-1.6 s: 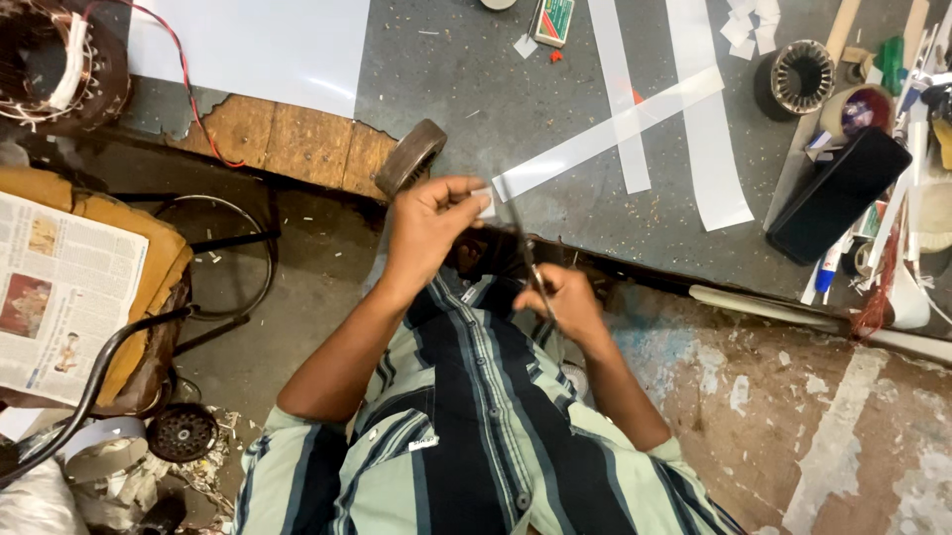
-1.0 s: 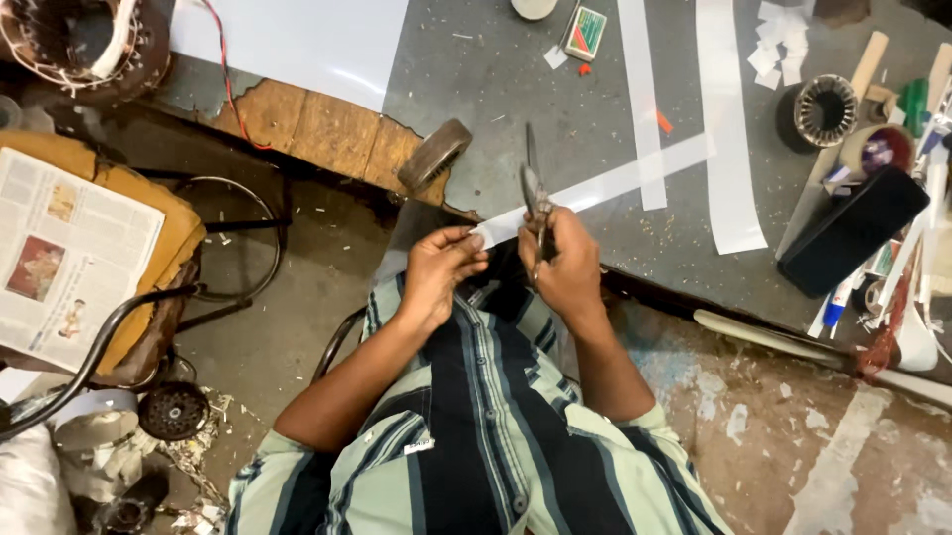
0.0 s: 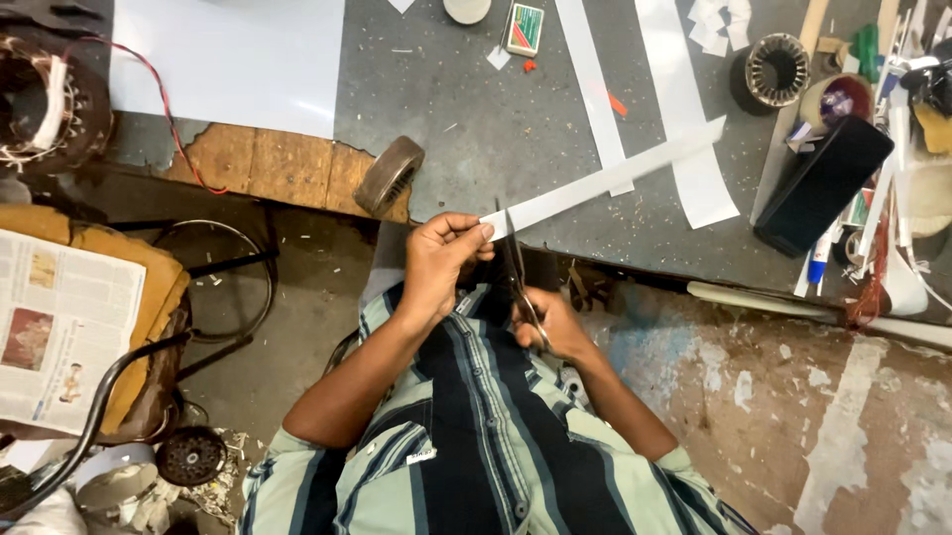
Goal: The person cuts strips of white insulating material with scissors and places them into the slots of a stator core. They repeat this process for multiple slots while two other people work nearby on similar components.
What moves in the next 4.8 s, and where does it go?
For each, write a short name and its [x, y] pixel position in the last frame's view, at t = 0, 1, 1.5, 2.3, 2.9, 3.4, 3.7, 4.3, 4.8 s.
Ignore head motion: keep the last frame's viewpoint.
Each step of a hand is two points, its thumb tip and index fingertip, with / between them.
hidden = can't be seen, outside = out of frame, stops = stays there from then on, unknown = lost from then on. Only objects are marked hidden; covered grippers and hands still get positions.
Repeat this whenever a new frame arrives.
large steel scissors: [516, 275] [613, 189] [624, 187] [624, 187] [624, 187] [624, 187] [624, 187] [619, 182] [626, 214]
long white insulation strip: [604, 180] [652, 142] stops
small brown stator core: [390, 175] [390, 175] [390, 175] [439, 167] [424, 152] [423, 153] [405, 153] [377, 152] [377, 152]
small white insulation piece: [492, 226] [488, 236] [486, 242] [465, 195] [448, 169] [443, 173] hidden hidden hidden
small white insulation piece: hidden [517, 162] [517, 162] [517, 162] [517, 162] [517, 162] [517, 162] [517, 162] [514, 211]
left hand: [484, 228]/[482, 221] [490, 205]/[510, 186] [467, 243]/[472, 231] [439, 206]/[412, 155] [417, 177]/[392, 133] [414, 172]/[391, 133] [408, 173]/[386, 130] [505, 179]/[512, 155] [502, 213]/[508, 198]
right hand: [519, 338]/[521, 320] [620, 242]/[623, 221] [502, 248]/[494, 235] [476, 191]/[475, 179] [449, 176]/[460, 152] [450, 180]/[450, 169] [451, 187]/[450, 177] [636, 260]/[641, 239] [626, 276]/[642, 247]

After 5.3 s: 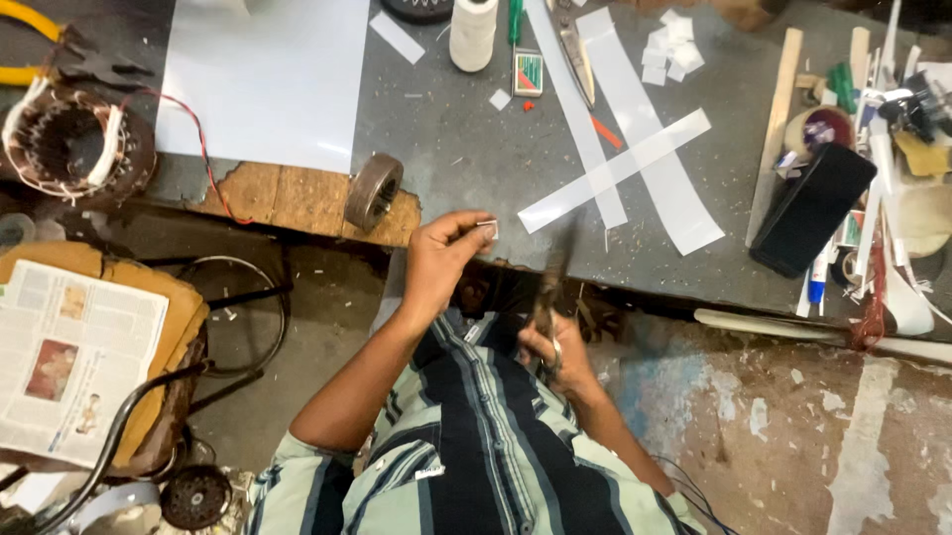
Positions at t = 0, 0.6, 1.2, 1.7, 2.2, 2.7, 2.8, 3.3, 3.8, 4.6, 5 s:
large steel scissors: [549, 290] [515, 279] [512, 285] [523, 269] [516, 232] [503, 238] [524, 255] [520, 316] [503, 311] [502, 243] [498, 248]
long white insulation strip: [614, 171] [614, 171] [614, 171] [614, 171] [582, 194] [546, 210] [547, 209] [569, 207] [563, 216] [579, 205] [557, 210]
small white insulation piece: [488, 229] [498, 222] [489, 221] [492, 229] [477, 282] [467, 270] [468, 267] [474, 257] stops
left hand: [488, 229]/[490, 214] [497, 222]/[498, 201] [489, 220]/[490, 202] [482, 240]/[483, 226] [472, 287]/[475, 266] [462, 276]/[464, 273] [463, 275]/[463, 269] [469, 264]/[467, 260] [471, 266]/[472, 264] stops
right hand: [520, 332]/[528, 335] [506, 344]/[511, 327] [501, 330]/[516, 335] [503, 319]/[520, 321] [508, 249]/[520, 238] [488, 271]/[498, 262] [494, 277]/[505, 271] [517, 369]/[523, 354] [504, 360]/[512, 360] [502, 259]/[513, 244] [496, 271]/[509, 257]

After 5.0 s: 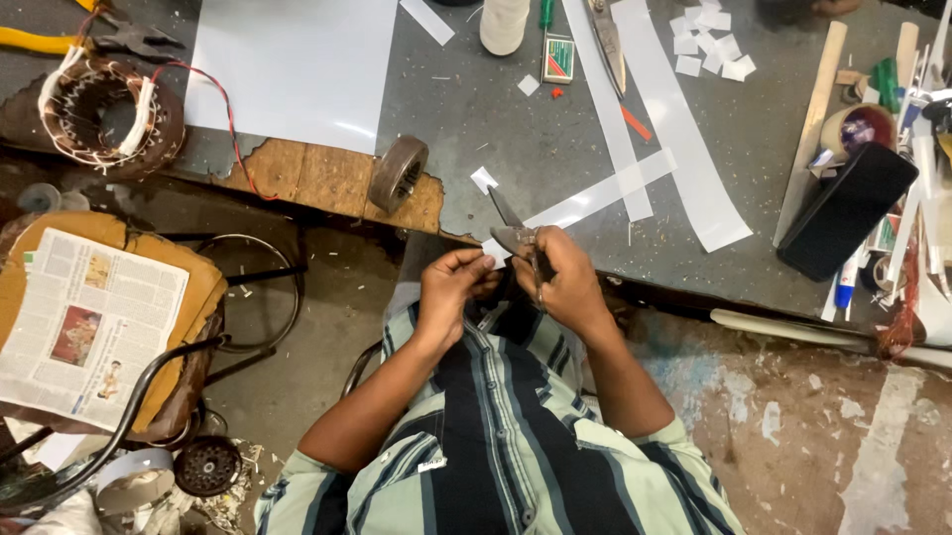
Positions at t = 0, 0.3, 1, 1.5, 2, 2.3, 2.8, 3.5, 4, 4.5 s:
large steel scissors: [521, 241] [576, 269] [518, 299] [544, 279] [606, 199] [594, 218] [582, 226] [608, 205] [645, 207] [661, 193]
small white insulation piece: [494, 253] [491, 251] [491, 249] [483, 232] [498, 223] [508, 217] [528, 206] [500, 203] [473, 204] [479, 199]
small white insulation piece: hidden hidden hidden [491, 214] [479, 195] stops
left hand: [486, 259]/[489, 258] [486, 255]/[486, 250] [484, 253]/[483, 251] [476, 237]/[475, 214] [507, 235]/[513, 225] [529, 222]/[535, 213] [517, 212]/[520, 201] [497, 207]/[497, 196] [471, 209]/[467, 199] [477, 205]/[475, 193]
right hand: [516, 264]/[530, 250] [526, 293]/[542, 293] [513, 347]/[525, 342] [527, 328]/[539, 323] [564, 241]/[578, 243] [553, 253]/[573, 253] [546, 256]/[563, 256] [563, 241]/[573, 248] [596, 248]/[591, 250] [662, 237]/[626, 248]

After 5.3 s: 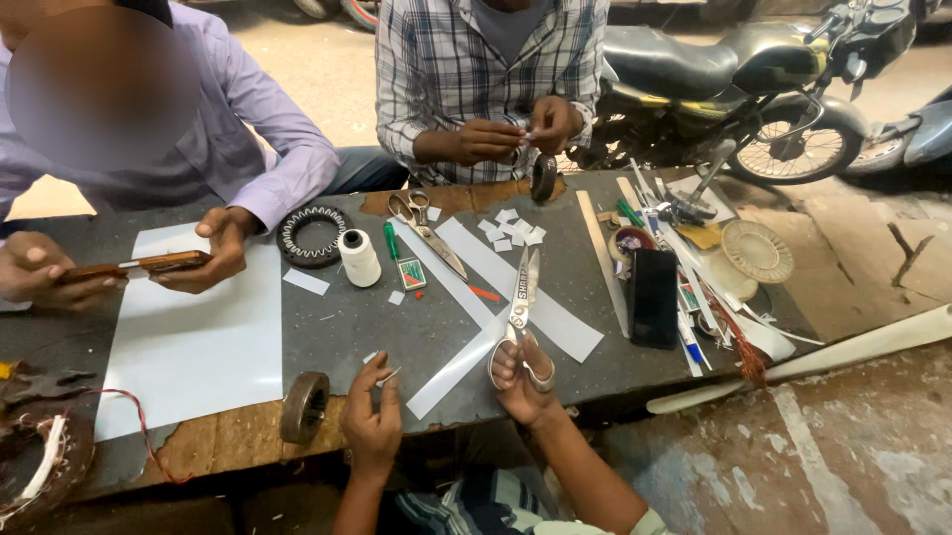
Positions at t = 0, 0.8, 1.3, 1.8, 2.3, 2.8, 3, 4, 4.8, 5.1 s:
large steel scissors: [518, 318] [514, 322] [516, 320] [513, 318] [524, 318] [538, 319] stops
small white insulation piece: [387, 377] [429, 381] [460, 384] [435, 368] [463, 380] [388, 367] [401, 365] [475, 384] [419, 362] [57, 443]
right hand: [531, 335]/[516, 355] [526, 340]/[511, 359] [526, 337]/[512, 356] [520, 338]/[507, 356] [548, 334]/[516, 350] [573, 345]/[527, 354] [571, 347]/[526, 355] [571, 340]/[530, 349] [561, 337]/[526, 350] [560, 334]/[524, 349]

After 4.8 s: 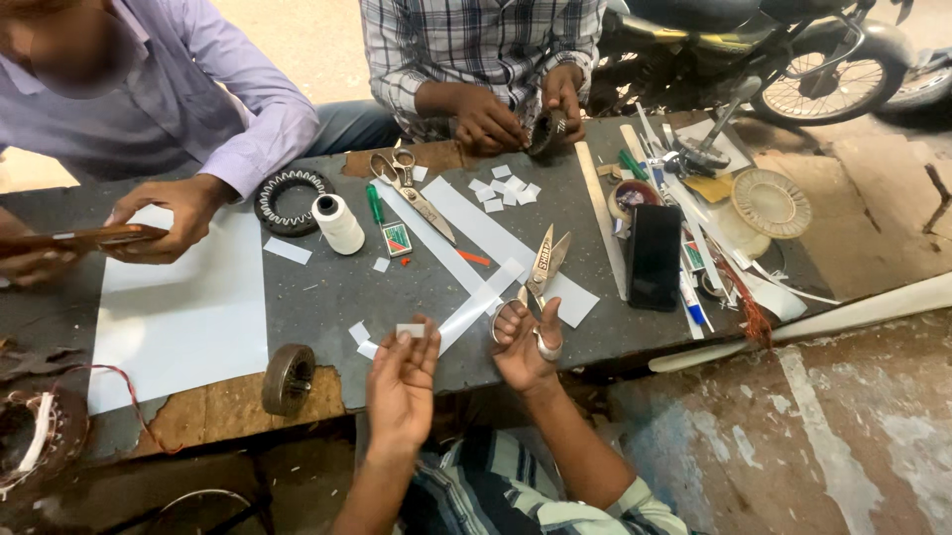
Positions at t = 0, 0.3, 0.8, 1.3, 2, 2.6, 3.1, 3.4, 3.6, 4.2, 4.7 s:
small white insulation piece: [411, 330] [24, 423] [208, 456] [304, 474] [197, 479] hidden hidden hidden [332, 483] [262, 533] [392, 487]
left hand: [398, 335]/[397, 327] [36, 478]/[26, 474] [90, 515]/[85, 510] [321, 482]/[324, 476] [193, 478]/[205, 480] [106, 514]/[119, 511] outside [219, 508]/[226, 515] [325, 474]/[325, 475] [251, 526]/[262, 517] [387, 479]/[391, 473]

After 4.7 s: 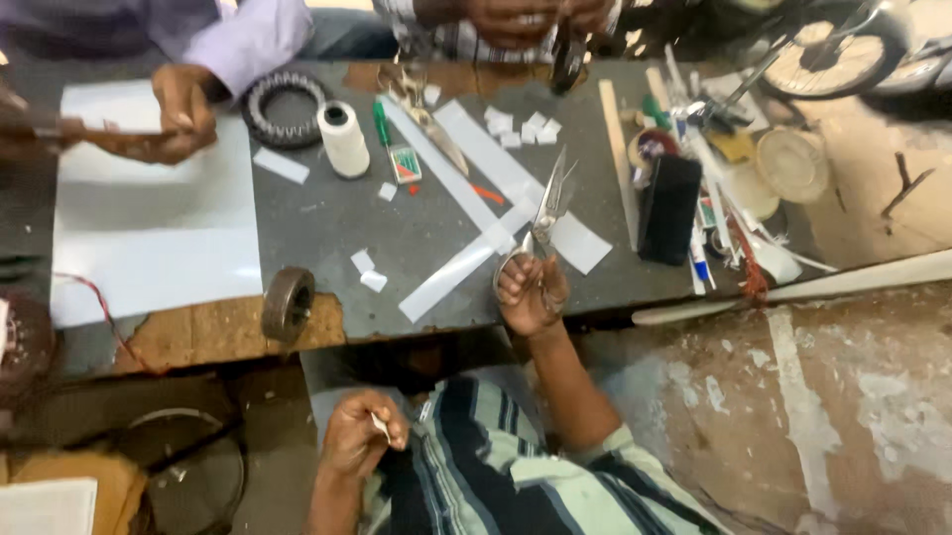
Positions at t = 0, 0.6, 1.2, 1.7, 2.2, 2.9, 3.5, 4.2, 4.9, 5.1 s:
large steel scissors: [541, 230] [482, 268] [395, 333] [467, 390] [440, 391] [457, 332] [422, 340] [441, 349] [445, 394] [442, 397]
long white insulation strip: [464, 262] [464, 262] [425, 293] [435, 293] [438, 296] [441, 283] [434, 314] [436, 312] [448, 300] [444, 305]
small white insulation piece: [381, 427] [404, 373] [385, 358] [383, 355] [387, 356] stops
left hand: [376, 418]/[379, 413] [397, 375]/[401, 366] [376, 370]/[378, 364] [376, 364]/[374, 360] [382, 363]/[381, 363] [377, 360]/[366, 337] [379, 370]/[383, 363] stops
right hand: [556, 259]/[527, 270] [460, 303]/[471, 301] [402, 347]/[402, 333] [467, 436]/[475, 419] [450, 440]/[461, 430] [427, 367]/[432, 361] [406, 355]/[413, 342] [417, 368]/[425, 355] [460, 452]/[464, 431] [454, 447]/[467, 438]

